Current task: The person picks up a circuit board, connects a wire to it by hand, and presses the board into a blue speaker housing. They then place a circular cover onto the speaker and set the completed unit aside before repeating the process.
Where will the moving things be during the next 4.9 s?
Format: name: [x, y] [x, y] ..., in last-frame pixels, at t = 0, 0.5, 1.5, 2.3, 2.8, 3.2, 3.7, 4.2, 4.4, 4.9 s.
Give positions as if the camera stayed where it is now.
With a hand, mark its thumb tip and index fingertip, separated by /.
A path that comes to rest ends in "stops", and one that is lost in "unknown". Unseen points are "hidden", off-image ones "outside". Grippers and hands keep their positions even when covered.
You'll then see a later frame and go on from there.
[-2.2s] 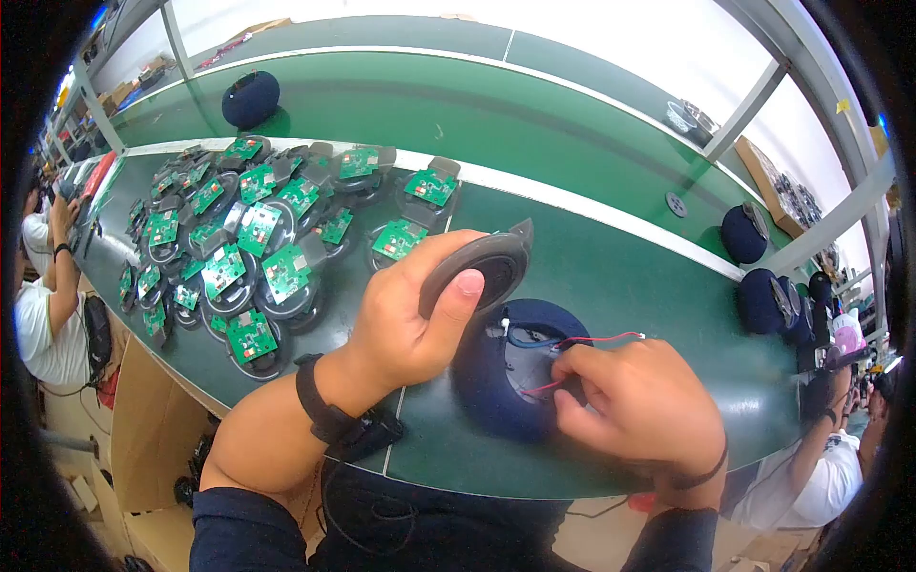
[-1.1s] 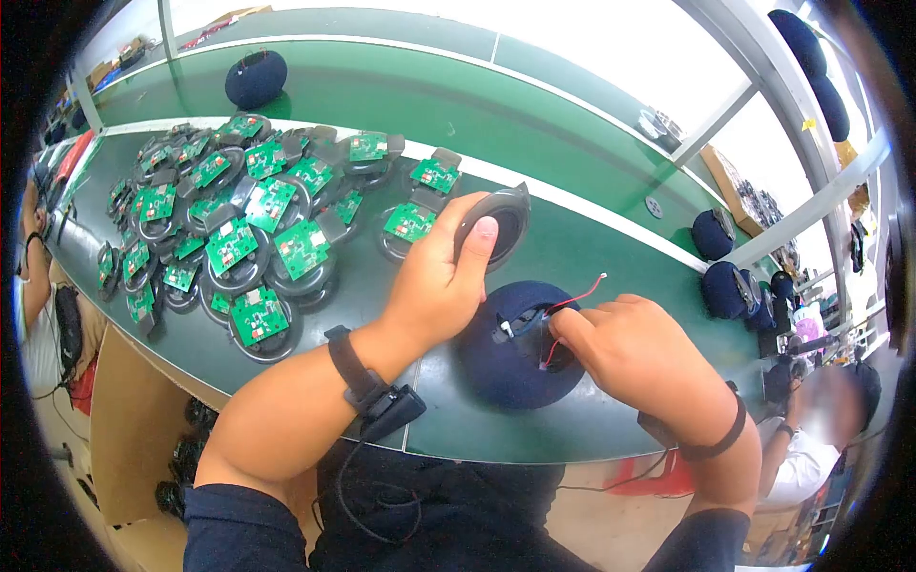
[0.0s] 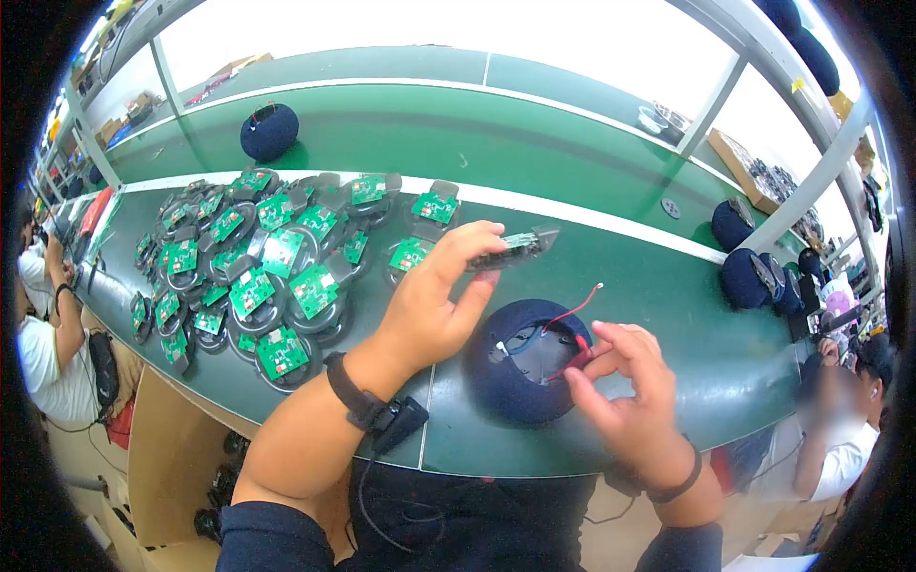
dark round cover with green circuit board: [507, 250] [528, 269] [485, 275] [509, 296] [515, 316] [516, 317] [516, 311] [521, 314] [524, 314] [512, 306]
wire with red connector: [577, 356] [567, 340] [535, 339] [543, 342] [535, 346] [536, 342] [538, 338] [540, 341] stops
red wire with white connector: [575, 309] [575, 309] [575, 309] [575, 309] [575, 309] [575, 309] [575, 309] [575, 309] [575, 309] [565, 278]
left hand: [493, 280]/[500, 244] [487, 286]/[501, 256] [469, 244]/[474, 226] [499, 315]/[473, 240] [502, 342]/[493, 275] [503, 341]/[495, 278] [505, 332]/[494, 270] [511, 332]/[500, 269] [515, 332]/[508, 272] [501, 318]/[483, 264]
right hand: [575, 373]/[592, 336] [567, 364]/[589, 347] [534, 349]/[545, 338] [556, 353]/[554, 339] [553, 355]/[554, 337] [555, 352]/[556, 335] [554, 346]/[557, 334] [560, 344]/[560, 336] [561, 342]/[561, 336] [582, 273]/[564, 275]

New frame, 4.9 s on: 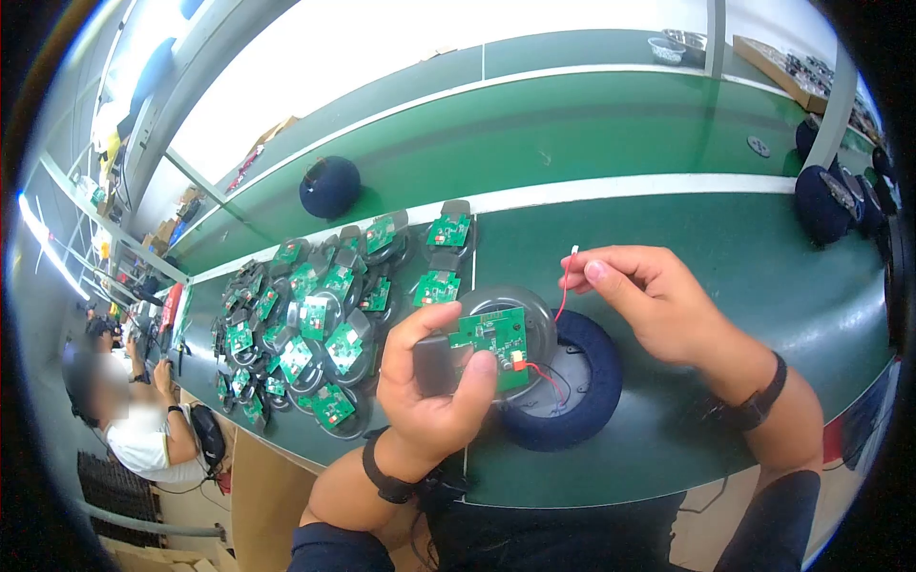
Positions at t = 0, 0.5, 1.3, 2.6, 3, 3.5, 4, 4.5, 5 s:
dark round cover with green circuit board: [494, 342] [489, 347] [514, 352] [518, 345] [518, 345] [508, 335] [527, 353] [540, 331] [533, 372]
red wire with white connector: [565, 289] [571, 319] [551, 377] [550, 365] [549, 362] [565, 350] hidden hidden hidden
left hand: [486, 357]/[445, 305] [483, 357]/[444, 306] [503, 370]/[469, 289] [510, 370]/[478, 292] [510, 359]/[479, 289] [495, 350]/[463, 279] [513, 376]/[502, 337] [482, 363]/[467, 293] [514, 372]/[513, 328]
right hand: [587, 276]/[573, 280] [585, 295]/[560, 298] [568, 391]/[567, 372] [562, 374]/[569, 361] [560, 373]/[562, 360] [585, 302]/[563, 292] [574, 379]/[540, 320] [568, 378]/[547, 269] [542, 427]/[530, 302]

